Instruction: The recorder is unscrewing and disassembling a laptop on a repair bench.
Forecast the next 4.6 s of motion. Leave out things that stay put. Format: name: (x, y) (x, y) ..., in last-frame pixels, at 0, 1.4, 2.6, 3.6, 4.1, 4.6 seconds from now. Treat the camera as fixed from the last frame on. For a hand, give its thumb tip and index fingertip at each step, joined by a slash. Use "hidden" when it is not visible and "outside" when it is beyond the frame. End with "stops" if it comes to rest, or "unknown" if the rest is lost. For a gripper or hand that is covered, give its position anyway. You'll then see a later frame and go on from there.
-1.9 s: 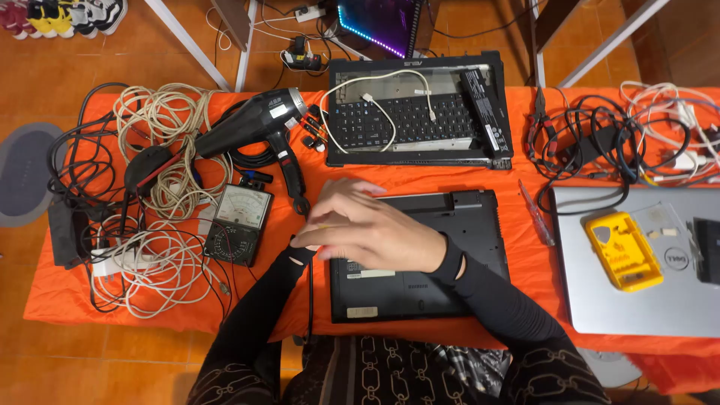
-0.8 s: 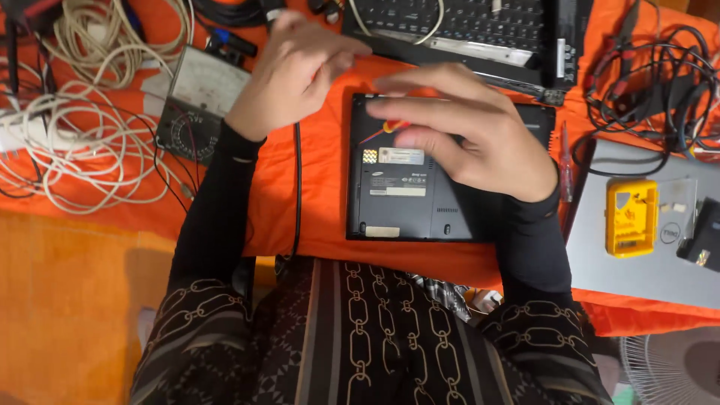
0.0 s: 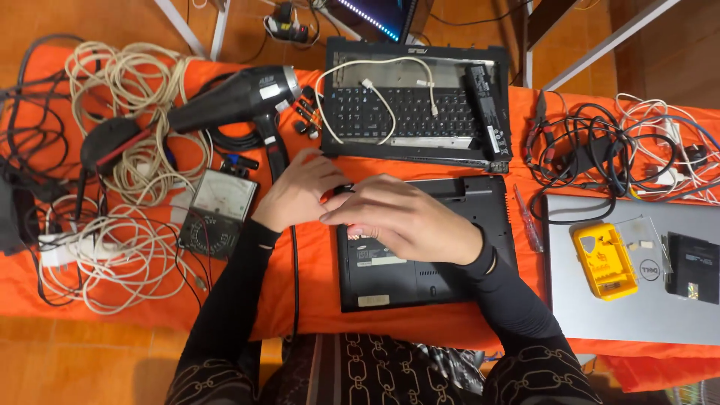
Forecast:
small red and yellow screwdriver: (353, 231) (349, 207) (367, 207) hidden hidden hidden
left hand: (348, 198)/(344, 186) (334, 198)/(338, 184) (332, 195)/(339, 181) (337, 196)/(338, 183) (337, 199)/(340, 182) (339, 203)/(342, 182)
right hand: (351, 235)/(333, 220) (347, 255)/(334, 235) (351, 252)/(335, 233) (351, 242)/(326, 224) (357, 236)/(330, 229) (350, 264)/(338, 249)

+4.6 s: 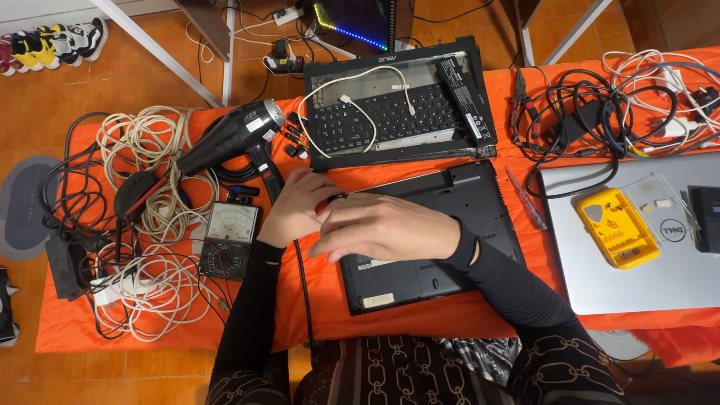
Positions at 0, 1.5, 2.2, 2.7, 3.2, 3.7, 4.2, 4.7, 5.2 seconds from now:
right hand: (334, 269)/(319, 256) (338, 255)/(319, 240) (332, 261)/(315, 248) (327, 261)/(308, 246) (331, 257)/(311, 249) (335, 244)/(309, 236) (329, 250)/(306, 240) (333, 249)/(308, 243) (343, 247)/(306, 246)

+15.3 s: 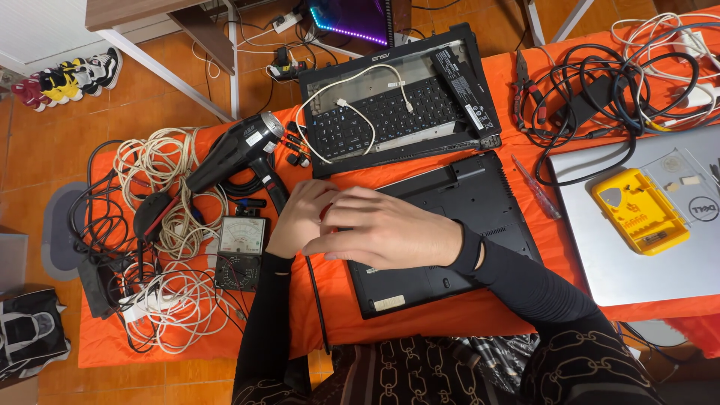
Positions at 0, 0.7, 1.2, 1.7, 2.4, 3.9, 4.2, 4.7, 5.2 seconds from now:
right hand: (332, 260)/(311, 251) (336, 256)/(314, 252) (339, 251)/(313, 251) (339, 247)/(311, 245) (336, 245)/(303, 236) (331, 258)/(313, 249) (333, 249)/(306, 243) stops

